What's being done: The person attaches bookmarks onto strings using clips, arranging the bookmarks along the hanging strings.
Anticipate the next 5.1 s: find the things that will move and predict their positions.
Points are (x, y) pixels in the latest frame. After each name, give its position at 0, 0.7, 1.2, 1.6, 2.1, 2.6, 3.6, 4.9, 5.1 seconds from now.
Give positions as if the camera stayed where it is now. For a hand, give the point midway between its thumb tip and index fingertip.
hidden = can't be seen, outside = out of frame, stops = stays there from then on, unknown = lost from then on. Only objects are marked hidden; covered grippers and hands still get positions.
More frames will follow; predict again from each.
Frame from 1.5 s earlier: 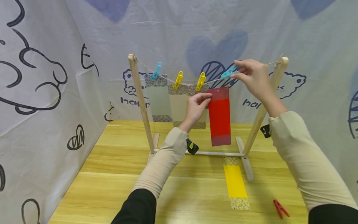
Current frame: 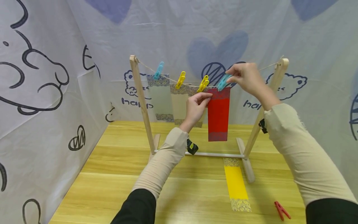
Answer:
red bookmark: (219, 114) (215, 115) (217, 113) (216, 107) stops
left hand: (208, 97) (207, 98) (205, 98) (203, 100) (204, 104) (204, 108) (205, 118) (210, 137) (211, 139)
right hand: (223, 79) (219, 84) (220, 80) (224, 84) (234, 91) (241, 99) (253, 124) (267, 156) (268, 161)

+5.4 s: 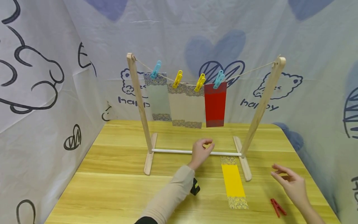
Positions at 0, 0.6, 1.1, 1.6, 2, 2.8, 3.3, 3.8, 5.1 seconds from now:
yellow bookmark with patterned ends: (233, 181) (233, 181) (233, 181) (233, 181) (233, 181) (232, 185) (229, 187) (228, 188) (228, 191)
left hand: (211, 141) (212, 148) (217, 157) (221, 163) (222, 166) (222, 168) (220, 168) (221, 169) (218, 168)
right hand: (267, 166) (271, 180) (269, 189) (269, 194) (269, 198) (269, 200) stops

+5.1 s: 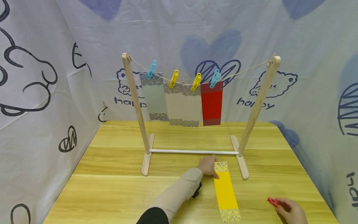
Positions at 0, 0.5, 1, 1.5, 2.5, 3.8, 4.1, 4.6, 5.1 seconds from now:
yellow bookmark with patterned ends: (226, 190) (227, 186) (227, 180) (226, 173) (226, 161) (231, 144) (230, 139) (233, 133) (234, 127)
red clip: (275, 203) (278, 193) (279, 177) (278, 164) (265, 145) (262, 110) (259, 103) (259, 88) (254, 74)
left hand: (215, 167) (219, 160) (219, 156) (219, 149) (217, 138) (221, 122) (220, 118) (222, 113) (222, 107)
right hand: (268, 199) (272, 189) (276, 175) (275, 162) (263, 143) (262, 109) (259, 102) (259, 88) (253, 73)

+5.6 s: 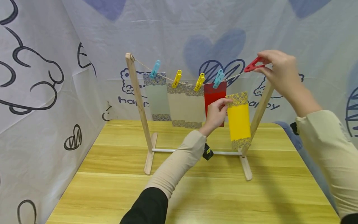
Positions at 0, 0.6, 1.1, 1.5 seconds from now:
yellow bookmark with patterned ends: (239, 122) (239, 119) (240, 115) (238, 115)
red clip: (253, 65) (248, 67) (248, 70) (244, 77)
right hand: (250, 64) (247, 64) (246, 68) (242, 74)

